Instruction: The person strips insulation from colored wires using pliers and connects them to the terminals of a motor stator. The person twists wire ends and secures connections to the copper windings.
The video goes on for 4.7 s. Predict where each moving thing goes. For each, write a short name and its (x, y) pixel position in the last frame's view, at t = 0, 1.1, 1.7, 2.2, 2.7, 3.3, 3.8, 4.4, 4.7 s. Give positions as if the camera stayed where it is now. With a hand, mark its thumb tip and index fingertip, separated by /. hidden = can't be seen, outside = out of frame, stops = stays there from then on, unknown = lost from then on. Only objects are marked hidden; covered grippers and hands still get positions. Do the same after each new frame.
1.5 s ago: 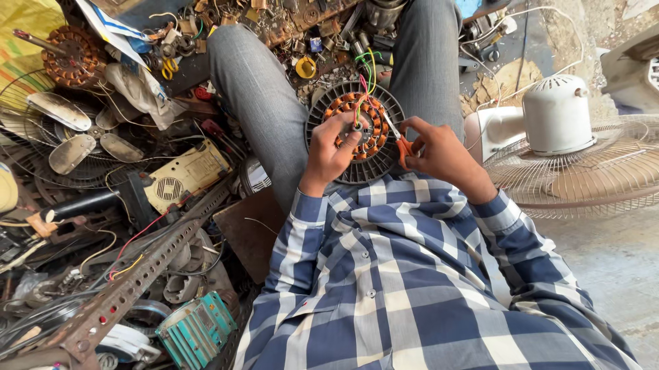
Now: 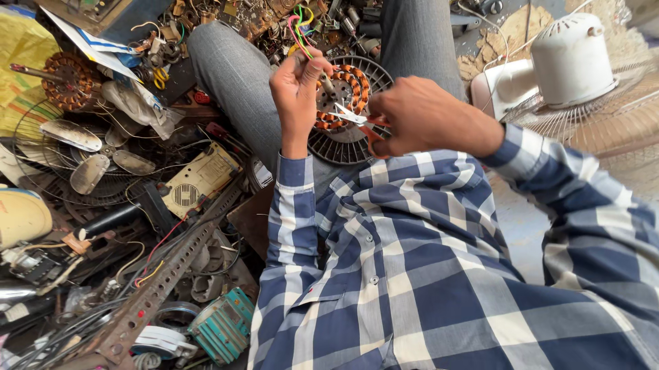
orange-handled scissors: (361, 122) (361, 106) (356, 100) (357, 99) (358, 98) (355, 99) (351, 98) (373, 89) (380, 103)
copper-wound motor stator with shaft and colored leads: (338, 97) (333, 89) (332, 88) (333, 88) (333, 88) (334, 89) (333, 91) (341, 103) (341, 110)
left hand: (319, 61)/(323, 56) (295, 44)/(304, 40) (302, 47)/(311, 46) (304, 49)/(313, 47) (305, 49)/(313, 47) (306, 50)/(315, 47) (311, 56)/(317, 51) (328, 86)/(328, 76) (340, 107)/(329, 88)
right hand: (376, 146)/(377, 122) (372, 127)/(381, 107) (365, 118)/(380, 97) (368, 121)/(378, 98) (374, 117)/(383, 97) (373, 115)/(381, 97) (372, 112)/(367, 93) (394, 124)/(393, 112) (398, 128)/(398, 120)

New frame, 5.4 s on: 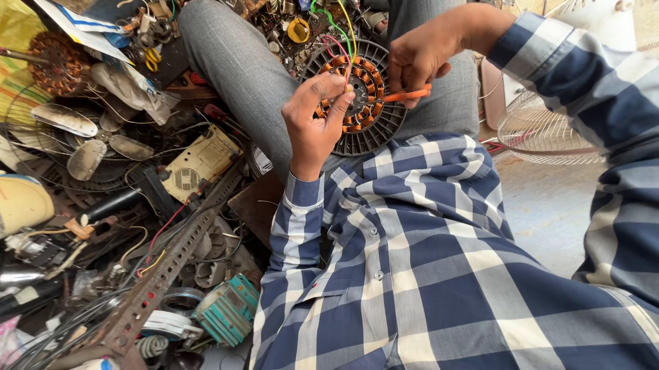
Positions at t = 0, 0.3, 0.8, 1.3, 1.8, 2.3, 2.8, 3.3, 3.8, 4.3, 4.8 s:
orange-handled scissors: (396, 98) (406, 105) (411, 115) (419, 119) (423, 123) (420, 82) (390, 92) (391, 85) stops
copper-wound motor stator with shaft and colored leads: (350, 95) (348, 97) (342, 102) (339, 103) (336, 105) (338, 103) (317, 101) (324, 102) stops
left hand: (353, 90)/(343, 79) (355, 98)/(335, 66) (355, 101)/(332, 63) (352, 105)/(338, 72) (355, 102)/(322, 58) (358, 109)/(319, 73) (342, 113)/(317, 88) (361, 131)/(348, 117) (363, 131)/(357, 113) (356, 123)/(355, 112) (353, 119)/(350, 113)
right hand: (413, 106)/(410, 109) (425, 113)/(419, 118) (430, 126)/(417, 128) (437, 132)/(424, 134) (440, 137)/(426, 137) (424, 102)/(428, 88) (386, 120)/(388, 116) (373, 116)/(374, 115) (379, 116)/(381, 114) (371, 125)/(375, 121) (378, 103)/(382, 114)

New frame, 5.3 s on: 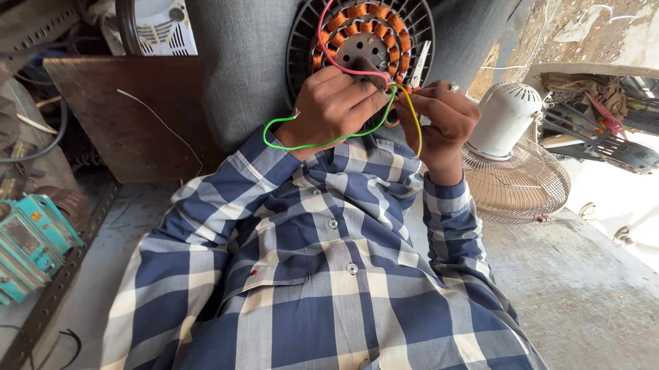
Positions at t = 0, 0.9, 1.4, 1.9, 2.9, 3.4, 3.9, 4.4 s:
orange-handled scissors: (417, 77) (417, 77) (417, 77) (417, 77) (417, 77) (417, 77) (417, 77) (425, 100)
left hand: (380, 100)/(388, 89) (377, 101)/(383, 88) (378, 104)/(382, 91) (372, 105)/(383, 94) (374, 102)/(385, 88) (373, 100)/(394, 87) (375, 101)/(391, 88) (387, 103)/(405, 88)
right hand: (393, 102)/(402, 97) (393, 108)/(407, 98) (396, 103)/(404, 99) (393, 95)/(400, 85) (507, 89)/(560, 82) (395, 95)/(399, 86) (460, 87)/(450, 94) (404, 118)/(439, 72)

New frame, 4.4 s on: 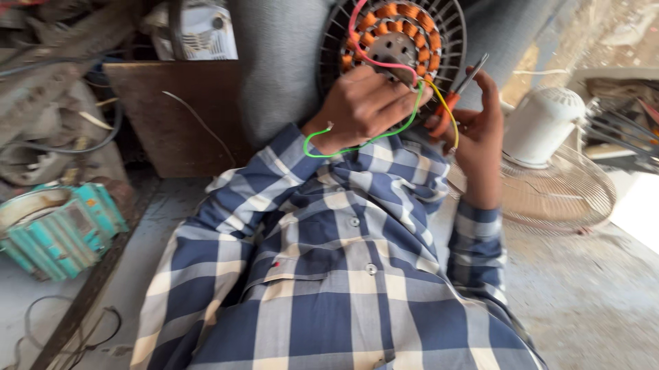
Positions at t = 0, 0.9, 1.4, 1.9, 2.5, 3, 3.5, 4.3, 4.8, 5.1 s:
orange-handled scissors: (453, 100) (461, 145) (448, 131) (444, 132) (440, 123) (434, 135) (448, 106) (464, 93) stops
copper-wound motor stator with shaft and colored leads: (391, 51) (399, 53) (408, 58) (412, 60) (414, 61) (416, 60) (421, 59) (422, 58) (414, 55) (416, 56)
left hand: (412, 102)/(429, 87) (419, 102)/(426, 92) (423, 103)/(407, 101) (423, 104)/(402, 104) (423, 103)/(405, 103) (425, 102)/(408, 102) (428, 104)/(413, 102) (430, 105)/(415, 106) (425, 105)/(413, 99) (425, 111)/(413, 105)
right hand: (431, 118)/(468, 71) (433, 163)/(439, 131) (422, 151)/(425, 128) (421, 156)/(429, 137) (417, 144)/(433, 115) (424, 153)/(437, 121) (429, 133)/(442, 133) (454, 120)/(460, 114) (467, 118)/(485, 106) (431, 109)/(448, 107)

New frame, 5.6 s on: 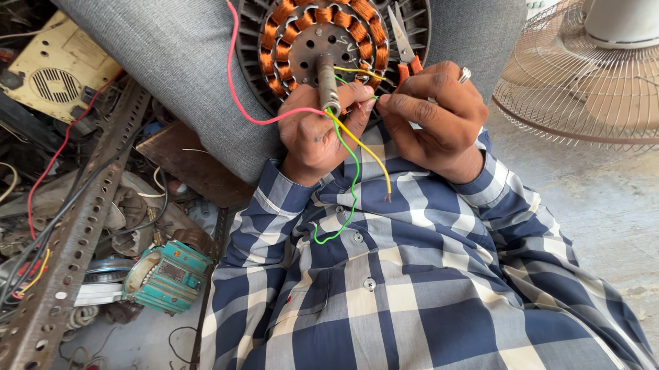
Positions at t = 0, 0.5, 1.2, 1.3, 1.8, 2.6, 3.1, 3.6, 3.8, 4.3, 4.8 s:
left hand: (375, 101)/(336, 109) (376, 105)/(339, 114) (376, 105)/(343, 111) (376, 102)/(347, 109) (375, 102)/(349, 109) (378, 102)/(350, 107) (375, 101)/(350, 111) (375, 102)/(350, 109) (370, 101)/(346, 108) (364, 105)/(341, 114) (373, 105)/(348, 110)
right hand: (379, 98)/(388, 99) (381, 93)/(392, 91) (377, 99)/(386, 94) (385, 103)/(394, 96) (446, 76)/(453, 74) (382, 104)/(394, 87) (384, 105)/(392, 91) (382, 108)/(392, 99) (389, 106)/(395, 94) (439, 89)/(441, 86) (382, 114)/(391, 99)

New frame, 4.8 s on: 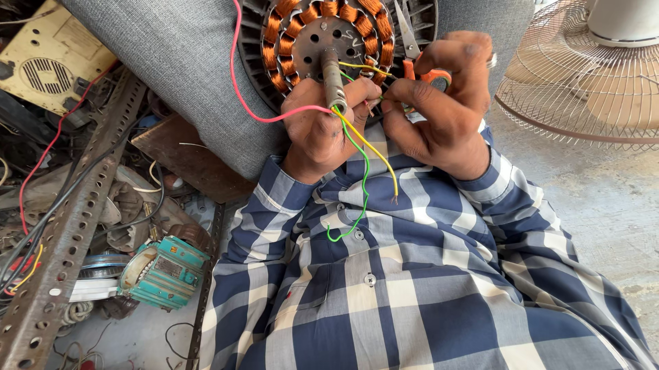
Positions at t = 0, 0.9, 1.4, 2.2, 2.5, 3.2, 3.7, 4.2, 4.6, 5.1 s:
left hand: (378, 97)/(354, 102) (375, 88)/(351, 88) (380, 94)/(350, 99) (381, 96)/(352, 99) (383, 97)/(353, 100) (381, 95)/(353, 100) (378, 96)/(351, 96) (383, 99)/(355, 99) (383, 98)/(354, 101) (385, 122)/(354, 108)
right hand: (387, 106)/(397, 90) (461, 60)/(473, 53) (391, 95)/(401, 88) (388, 103)/(393, 96) (391, 93)/(399, 87) (387, 91)/(395, 84) (522, 8)/(521, 19) (382, 100)/(391, 85) (417, 96)/(426, 90) (554, 6)/outside

